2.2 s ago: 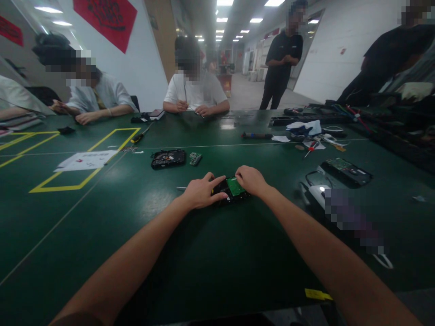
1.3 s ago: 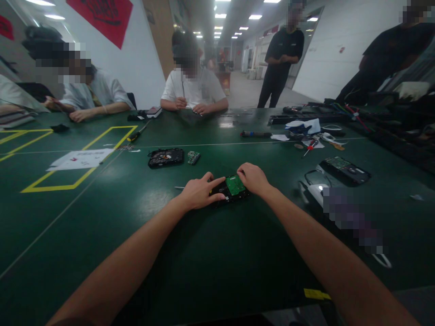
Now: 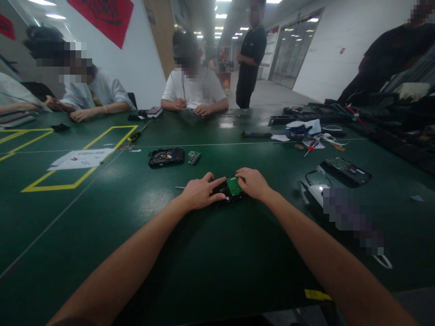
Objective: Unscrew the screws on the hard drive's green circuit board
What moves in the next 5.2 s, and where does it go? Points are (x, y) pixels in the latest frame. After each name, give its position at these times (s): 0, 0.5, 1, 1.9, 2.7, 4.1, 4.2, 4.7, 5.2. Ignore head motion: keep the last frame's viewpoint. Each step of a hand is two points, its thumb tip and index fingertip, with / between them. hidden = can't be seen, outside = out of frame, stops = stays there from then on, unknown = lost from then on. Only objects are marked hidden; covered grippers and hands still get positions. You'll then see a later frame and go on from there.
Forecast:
black hard drive with green circuit board: (226, 190) (227, 190) (227, 191) (230, 197) (233, 191) (234, 199) (235, 199) (231, 198) (231, 197)
yellow and black screwdriver: (183, 187) (183, 187) (183, 187) (245, 170) hidden (267, 173) (267, 173) (263, 172) (264, 171)
left hand: (225, 195)/(225, 177) (225, 195)/(225, 177) (225, 194)/(225, 177) (254, 161)/(250, 144) (239, 205)/(229, 174) (243, 221)/(241, 185) (244, 221)/(242, 187) (251, 221)/(248, 196) (248, 218)/(248, 198)
right hand: (239, 177)/(234, 176) (239, 177)/(234, 176) (239, 178)/(234, 177) (240, 175)/(239, 168) unknown

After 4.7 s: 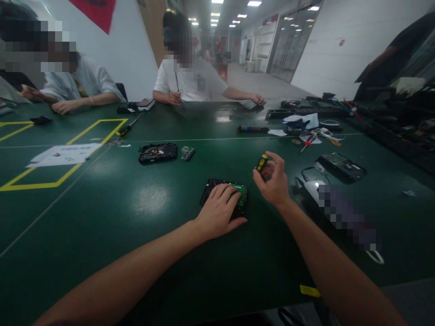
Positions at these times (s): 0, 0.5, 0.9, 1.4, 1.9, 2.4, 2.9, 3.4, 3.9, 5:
right hand: (255, 171)/(266, 152) (256, 171)/(266, 150) (259, 169)/(274, 148) (255, 169)/(269, 151) (254, 170)/(268, 151) (253, 171)/(267, 151) (253, 171)/(267, 152) stops

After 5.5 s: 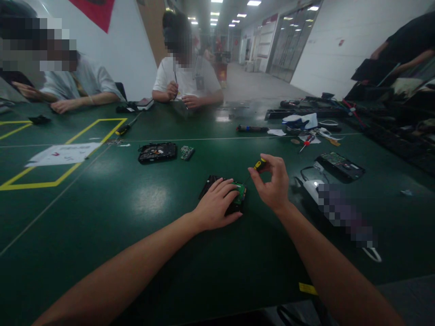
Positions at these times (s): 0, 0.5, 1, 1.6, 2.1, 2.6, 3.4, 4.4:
yellow and black screwdriver: (257, 169) (258, 168) (256, 168) (252, 169) (249, 168) stops

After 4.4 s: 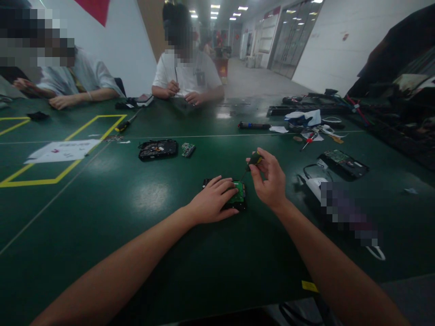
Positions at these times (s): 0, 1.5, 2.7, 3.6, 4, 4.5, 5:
yellow and black screwdriver: (251, 163) (250, 166) (246, 167) (242, 157) stops
right hand: (253, 168)/(257, 150) (247, 168)/(255, 153) (252, 157)/(248, 155) (241, 145)/(243, 145) (242, 144)/(242, 143) (244, 145)/(244, 145) (240, 145)/(243, 144)

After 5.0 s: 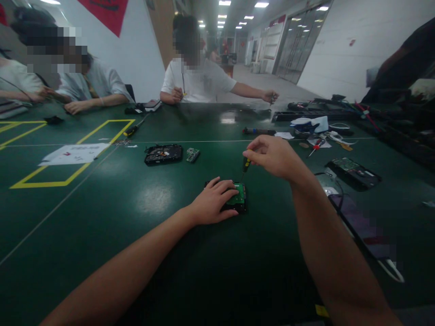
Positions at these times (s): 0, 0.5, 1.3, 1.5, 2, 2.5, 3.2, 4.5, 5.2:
right hand: (245, 154)/(248, 152) (248, 153)/(246, 150) (243, 151)/(240, 149) (246, 151)/(240, 148) (241, 153)/(245, 152) (244, 153)/(239, 154) stops

